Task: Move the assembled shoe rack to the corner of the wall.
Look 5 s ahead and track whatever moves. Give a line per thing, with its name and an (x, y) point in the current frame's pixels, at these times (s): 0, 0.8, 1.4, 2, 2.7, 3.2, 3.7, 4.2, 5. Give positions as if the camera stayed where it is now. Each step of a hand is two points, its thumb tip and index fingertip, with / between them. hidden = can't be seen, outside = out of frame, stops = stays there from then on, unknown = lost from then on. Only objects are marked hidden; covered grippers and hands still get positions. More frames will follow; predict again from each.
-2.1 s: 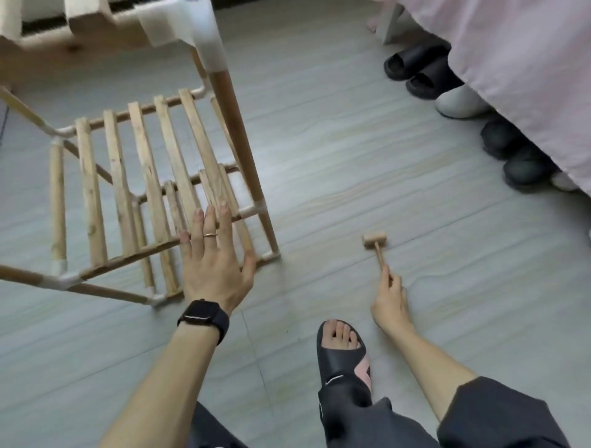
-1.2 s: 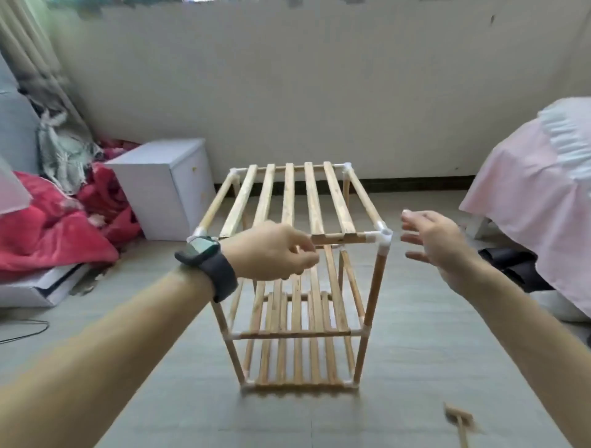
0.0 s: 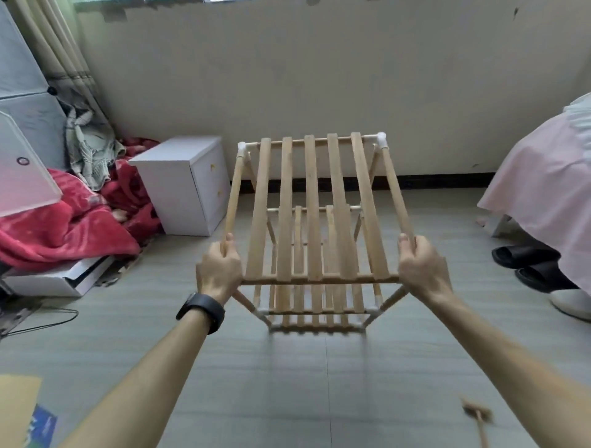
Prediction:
wooden shoe rack: (314, 245) (321, 287) (321, 286) (321, 272) (328, 263) (324, 267) (324, 271) (323, 287) (322, 263)
left hand: (228, 232)/(234, 256) (256, 292)/(261, 298) (258, 274)/(260, 287) (258, 254)/(261, 268) (257, 307)/(260, 309) (260, 337)/(263, 343) (260, 350)/(255, 348) (212, 206)/(220, 221) (262, 183)/(263, 186)
right hand: (401, 232)/(397, 248) (396, 298)/(393, 296) (383, 278)/(382, 290) (384, 252)/(379, 277) (401, 308)/(397, 325) (386, 337)/(383, 347) (386, 370)/(390, 381) (385, 231)/(381, 237) (388, 191)/(382, 187)

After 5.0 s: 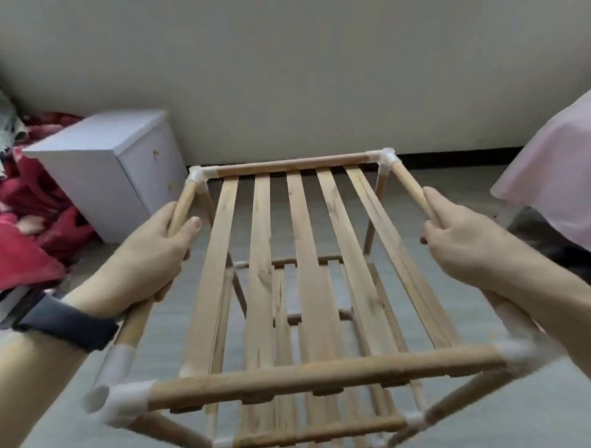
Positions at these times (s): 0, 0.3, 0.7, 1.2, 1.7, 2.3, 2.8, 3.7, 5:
wooden shoe rack: (312, 314) (312, 303) (342, 281) hidden hidden hidden hidden hidden hidden
left hand: (200, 217)/(202, 222) (207, 229)/(191, 210) (165, 138)/(174, 192) unknown
right hand: (426, 223)/(415, 214) (434, 229)/(427, 201) (571, 172)/(587, 197) unknown

